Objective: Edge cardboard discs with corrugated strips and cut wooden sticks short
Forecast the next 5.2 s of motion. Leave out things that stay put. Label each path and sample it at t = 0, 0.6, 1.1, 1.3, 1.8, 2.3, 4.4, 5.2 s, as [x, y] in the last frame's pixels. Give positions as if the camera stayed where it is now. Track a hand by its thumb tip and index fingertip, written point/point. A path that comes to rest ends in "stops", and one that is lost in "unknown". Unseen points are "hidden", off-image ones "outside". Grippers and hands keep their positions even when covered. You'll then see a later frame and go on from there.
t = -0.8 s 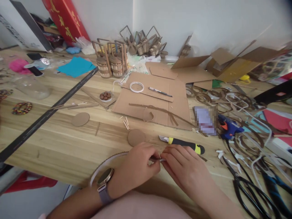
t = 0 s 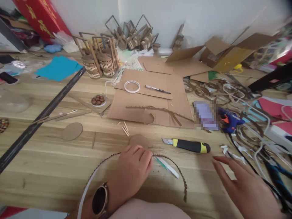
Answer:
corrugated strip with white tape backing: [100, 164] [105, 160] [107, 165] [104, 168] [107, 166] [107, 167] [100, 160] [100, 160]
white tape roll with green-printed core: [167, 166] [166, 162] [170, 162] [165, 154] [170, 151] [171, 151] [159, 121] [164, 151]
black scissors: [250, 178] [232, 179] [209, 179] [197, 179] [183, 180] [181, 177] [232, 165] [232, 165]
long corrugated strip: [161, 109] [161, 109] [161, 109] [161, 109] [161, 109] [161, 109] [161, 109] [165, 133]
left hand: [148, 154]/[150, 160] [150, 150]/[152, 154] [152, 148]/[156, 149] [151, 144]/[153, 150] [156, 144]/[160, 144] [159, 147]/[160, 143] [159, 126]/[158, 129] [161, 155]/[159, 162]

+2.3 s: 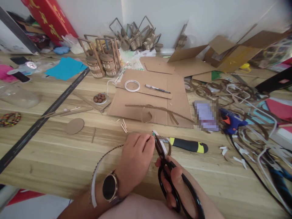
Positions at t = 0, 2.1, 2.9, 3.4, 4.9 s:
corrugated strip with white tape backing: [102, 158] [97, 153] stops
white tape roll with green-printed core: [162, 145] [155, 119] [156, 147] [154, 152] [152, 162]
black scissors: [169, 170] [219, 160] stops
long corrugated strip: [160, 108] [160, 108] [162, 131] [162, 127] [161, 128]
left hand: [152, 142]/[154, 139] [156, 124]/[156, 127] [154, 150]/[152, 157] [145, 149]/[147, 164] [154, 169]/[159, 172]
right hand: [170, 166]/[155, 165] [216, 182]/[206, 168] [167, 143]/[165, 133] [166, 149]/[162, 143] [227, 155]/[228, 151]

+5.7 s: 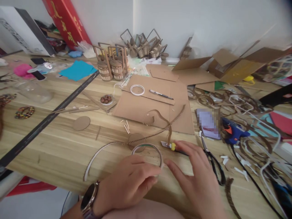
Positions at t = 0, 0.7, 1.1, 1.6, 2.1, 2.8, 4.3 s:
corrugated strip with white tape backing: [100, 149] [111, 146] [127, 154] [148, 140] [149, 133] [145, 122] [134, 114]
white tape roll with green-printed core: [147, 158] [177, 127] stops
black scissors: [212, 159] [212, 159] [212, 159] [212, 159] [212, 159] [208, 153] [163, 169]
left hand: [154, 176]/[161, 173] [106, 147]/[106, 151] [117, 152]/[120, 159] unknown
right hand: [170, 158]/[173, 144] [172, 140]/[172, 128] [146, 172]/[140, 167] [157, 162]/[153, 162] [157, 162]/[152, 158] [197, 159]/[195, 157] [149, 173]/[151, 159]

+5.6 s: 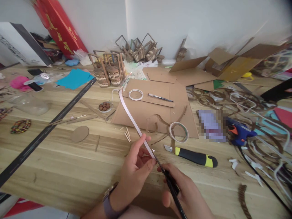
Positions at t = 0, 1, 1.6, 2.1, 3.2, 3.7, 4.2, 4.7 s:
corrugated strip with white tape backing: [136, 125] [144, 126] [136, 129] [138, 133] [140, 140] [141, 140] [143, 145] [144, 144]
black scissors: [170, 182] [175, 181] [172, 184] [172, 184] [172, 185] [171, 184] [175, 181] [176, 187]
left hand: [153, 158]/[145, 136] [149, 151]/[144, 138] [154, 151]/[152, 158] [155, 153]/[153, 160] [152, 151]/[151, 158] [155, 153]/[153, 161] stops
right hand: [156, 186]/[158, 175] [158, 183]/[163, 179] [161, 193]/[159, 175] [158, 189]/[161, 182] [158, 189]/[162, 184] [156, 190]/[162, 186] [158, 185]/[162, 175] [158, 191]/[166, 186]

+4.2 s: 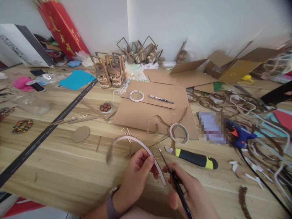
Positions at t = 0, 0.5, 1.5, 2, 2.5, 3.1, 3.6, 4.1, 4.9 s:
corrugated strip with white tape backing: [144, 145] [145, 145] [151, 149] [150, 163] [173, 179] [171, 168] [170, 166] [172, 168] [167, 168]
black scissors: [176, 181] [177, 188] [178, 182] hidden hidden [184, 180] [184, 180] [186, 183] [187, 187]
left hand: [157, 155]/[154, 164] [156, 154]/[153, 163] [161, 159]/[157, 168] [142, 138]/[143, 139] [145, 146]/[142, 143] [153, 153]/[151, 155] [153, 152]/[152, 154] [154, 154]/[153, 156] [154, 155]/[153, 157]
right hand: [159, 186]/[162, 176] [159, 192]/[166, 187] [168, 174]/[162, 180] unknown

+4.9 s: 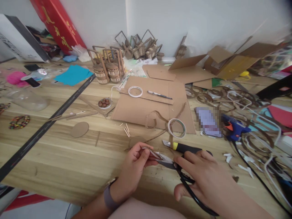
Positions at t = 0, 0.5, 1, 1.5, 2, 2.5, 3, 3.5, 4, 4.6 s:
corrugated strip with white tape backing: [165, 159] [165, 160] [164, 159] [164, 159] [164, 160] [159, 158] [161, 159] [159, 161] [160, 164] [175, 179]
left hand: [153, 148]/[152, 150] [153, 149]/[152, 151] [153, 149]/[153, 152] [155, 151]/[154, 153] [156, 151]/[156, 155] [154, 150]/[153, 153] [156, 152]/[154, 158] [155, 152]/[155, 159] [157, 154]/[156, 162] [156, 151]/[154, 160]
right hand: [169, 192]/[174, 164] [169, 183]/[178, 172] [167, 192]/[177, 170] [168, 187]/[177, 173] [168, 183]/[176, 172] [167, 187]/[177, 176] [163, 186]/[175, 174] [166, 186]/[177, 176] [163, 183]/[176, 179] [164, 172]/[173, 170]

